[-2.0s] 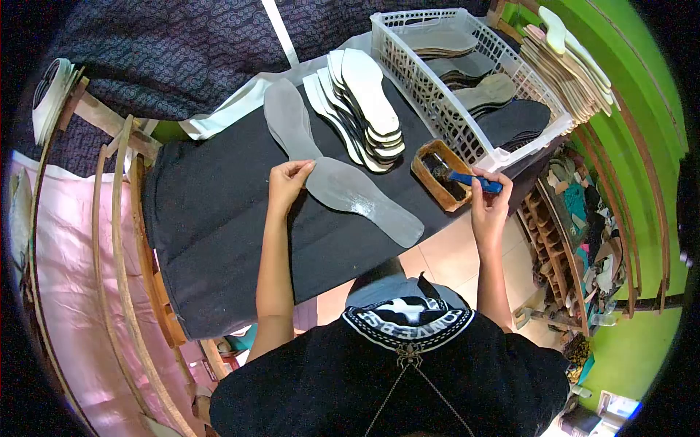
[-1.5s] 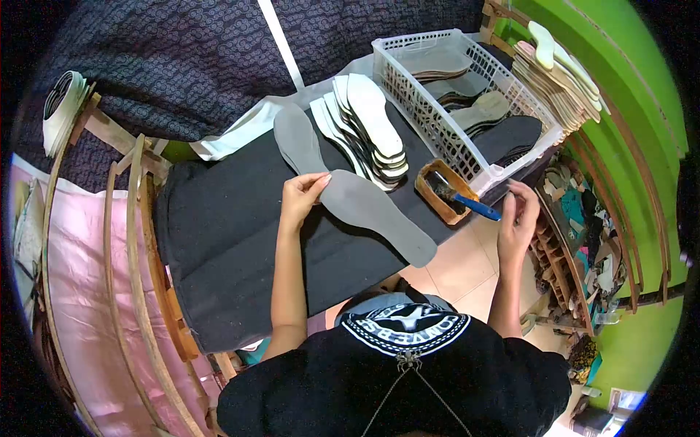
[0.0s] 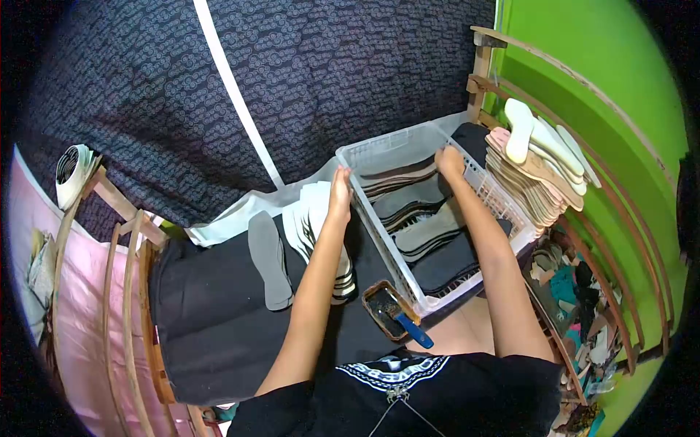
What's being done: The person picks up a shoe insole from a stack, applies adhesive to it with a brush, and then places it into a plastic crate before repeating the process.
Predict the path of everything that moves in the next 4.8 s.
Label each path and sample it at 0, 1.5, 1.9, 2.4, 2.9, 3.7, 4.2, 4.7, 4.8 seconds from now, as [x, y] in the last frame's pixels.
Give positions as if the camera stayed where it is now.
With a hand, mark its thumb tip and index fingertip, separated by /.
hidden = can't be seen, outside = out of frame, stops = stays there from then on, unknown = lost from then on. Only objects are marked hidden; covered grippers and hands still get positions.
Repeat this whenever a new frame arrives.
grey shoe insole: [269, 260] [259, 259] [252, 279] [309, 337] [323, 335] [330, 342] [327, 342] stops
blue-handled glue brush: [407, 322] [407, 322] [407, 322] [407, 322] [407, 323] [396, 326] [402, 326] [363, 345] [338, 348]
left hand: [339, 165]/[340, 167] [226, 301]/[246, 285] [219, 305]/[237, 289] [268, 314]/[282, 312] [272, 314]/[284, 311] [281, 318]/[293, 314] [280, 317]/[291, 316] stops
right hand: [437, 153]/[445, 154] [267, 302]/[278, 276] [288, 323]/[284, 290] [341, 362]/[328, 344] [416, 341]/[438, 332] [400, 342]/[406, 334] [404, 345]/[412, 334] [368, 360]/[377, 351] [340, 356]/[349, 348]

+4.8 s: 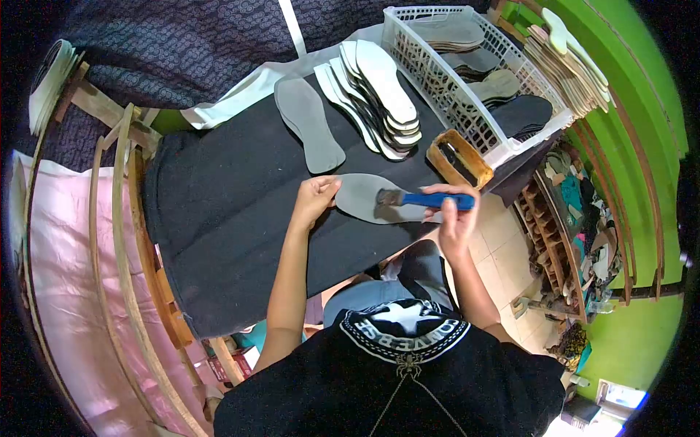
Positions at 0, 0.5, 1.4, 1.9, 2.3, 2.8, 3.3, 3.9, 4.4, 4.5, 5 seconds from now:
grey shoe insole: [388, 203] [382, 202] [378, 210] stops
blue-handled glue brush: [424, 200] [391, 208] [372, 206] [364, 197] [402, 202] [414, 211] [408, 204] [395, 182] [364, 173] [381, 181] [364, 173]
right hand: [445, 200]/[454, 189] [382, 210]/[394, 191] [366, 207]/[383, 188] [356, 198]/[375, 179] [388, 197]/[402, 176] [406, 206]/[423, 192] [406, 203]/[426, 194] [386, 176]/[403, 161] [352, 169]/[365, 150] [370, 177]/[386, 160] [353, 167]/[364, 149]

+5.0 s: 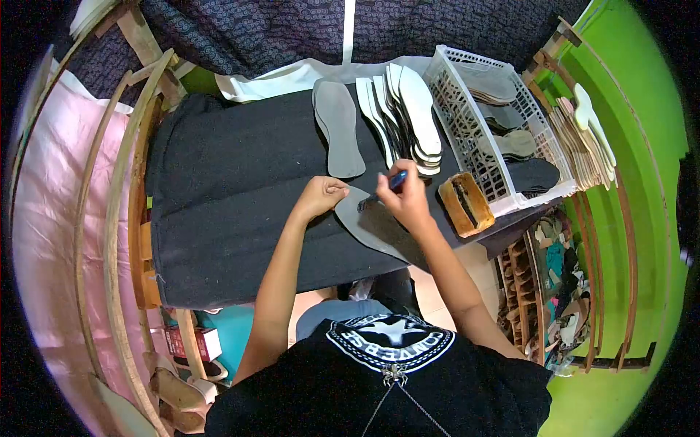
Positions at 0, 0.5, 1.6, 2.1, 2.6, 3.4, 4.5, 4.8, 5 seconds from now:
grey shoe insole: [383, 229] [384, 229] [385, 230] [373, 213] [369, 216] [369, 219] stops
blue-handled glue brush: [384, 189] [399, 195] [424, 225] [420, 238] [414, 249] [426, 247] [438, 248] [410, 211] [439, 247]
left hand: [348, 192]/[348, 193] [348, 192]/[348, 192] [348, 189]/[347, 188] [348, 164]/[345, 162] stops
right hand: [378, 181]/[394, 167] [389, 187]/[402, 178] [420, 211]/[437, 202] [412, 231]/[430, 220] [405, 244]/[419, 243] [417, 239]/[432, 226] [428, 237]/[440, 225] [398, 206]/[411, 193] [427, 239]/[440, 225]

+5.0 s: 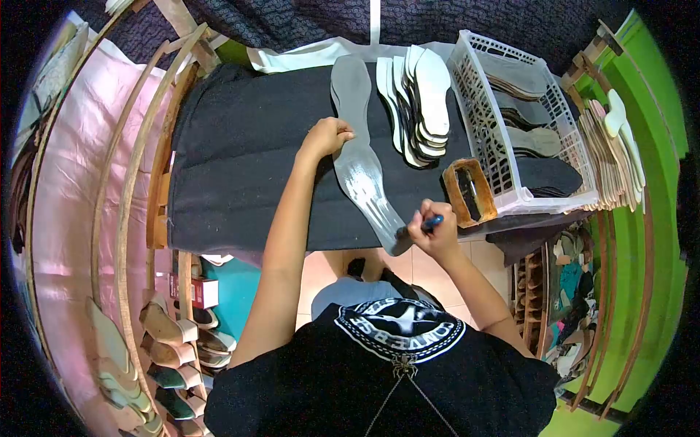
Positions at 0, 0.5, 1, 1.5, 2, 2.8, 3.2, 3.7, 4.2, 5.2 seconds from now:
grey shoe insole: [369, 194] [368, 193] [369, 194] [368, 197] [369, 195] [399, 159] [398, 159] [391, 160] [391, 158] [390, 167]
blue-handled glue brush: [420, 227] [402, 204] [399, 214] [401, 239] [420, 256] [493, 197] [503, 202] [429, 225] [414, 210] [428, 200]
left hand: [351, 135]/[349, 131] [352, 137]/[349, 133] [350, 136]/[348, 133] [351, 136]/[348, 132] [351, 137]/[349, 133] [391, 97]/[388, 94] [391, 98]/[388, 95] [383, 101]/[380, 98] [388, 100]/[386, 97] [392, 106]/[390, 103]
right hand: [410, 217]/[424, 203] [392, 196]/[404, 181] [388, 204]/[401, 190] [390, 233]/[399, 223] [411, 250]/[429, 245] [496, 187]/[512, 189] [507, 196]/[524, 206] [419, 219]/[437, 212] [405, 206]/[421, 198] [418, 187]/[437, 180]

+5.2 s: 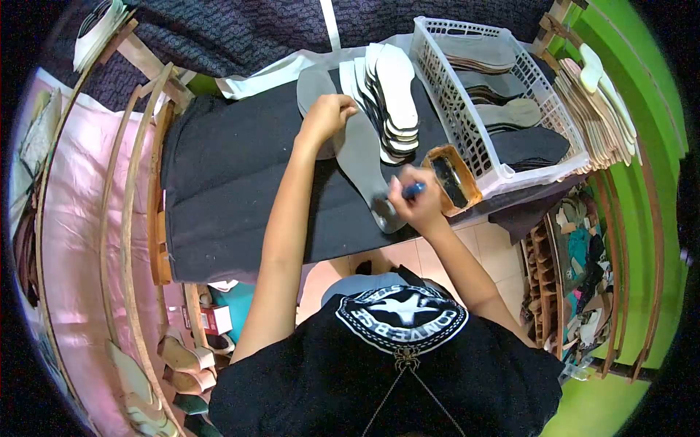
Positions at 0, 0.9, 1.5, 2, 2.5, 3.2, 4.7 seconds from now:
grey shoe insole: [364, 169] [367, 172] [368, 169] [370, 165] [369, 162] [392, 129] [467, 132]
blue-handled glue brush: [400, 197] [413, 210] [418, 213] [426, 225] [427, 234] [463, 187] [470, 199]
left hand: [355, 110]/[353, 107] [358, 111]/[356, 110] [359, 108]/[358, 105] [363, 105]/[362, 102] [358, 103]/[359, 99] [383, 60]/[385, 58] [499, 53]/[495, 58]
right hand: [388, 186]/[406, 175] [404, 200]/[417, 189] [411, 198]/[424, 190] [419, 210]/[433, 206] [429, 220]/[444, 224] [466, 193]/[482, 191] [511, 67]/[507, 75]

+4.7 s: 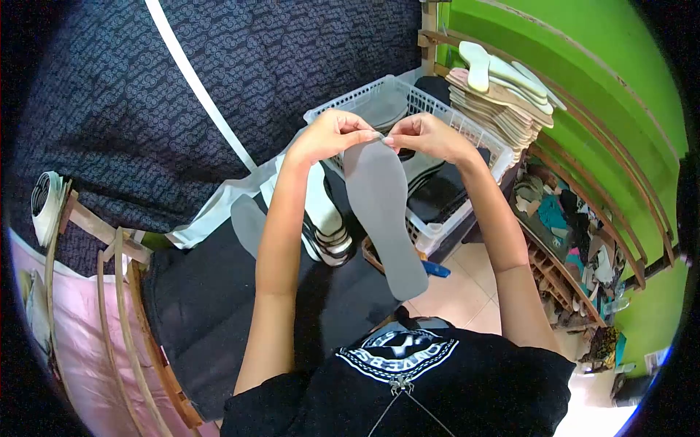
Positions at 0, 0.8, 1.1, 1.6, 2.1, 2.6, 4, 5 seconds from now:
grey shoe insole: [383, 213] [366, 120] [365, 120] stops
grey shoe insole: [250, 229] [250, 229] [250, 229] [250, 229] [250, 229] [253, 240] [334, 296] [341, 296]
blue-handled glue brush: [421, 265] [421, 265] [421, 265] [421, 265] [421, 265] [421, 265] [421, 265] [407, 262]
left hand: [373, 133]/[374, 136] [308, 128]/[317, 132] [308, 127]/[321, 131] [299, 147]/[306, 144] [224, 265]/[230, 250] [235, 282]/[236, 263] [266, 282]/[284, 267] [289, 281]/[302, 272]
right hand: [388, 142]/[389, 148] [406, 95]/[405, 103] [402, 99]/[402, 101] [359, 75]/[360, 75] [249, 216]/[268, 213] [253, 258]/[267, 235] [432, 292]/[452, 282] [416, 280]/[420, 269]

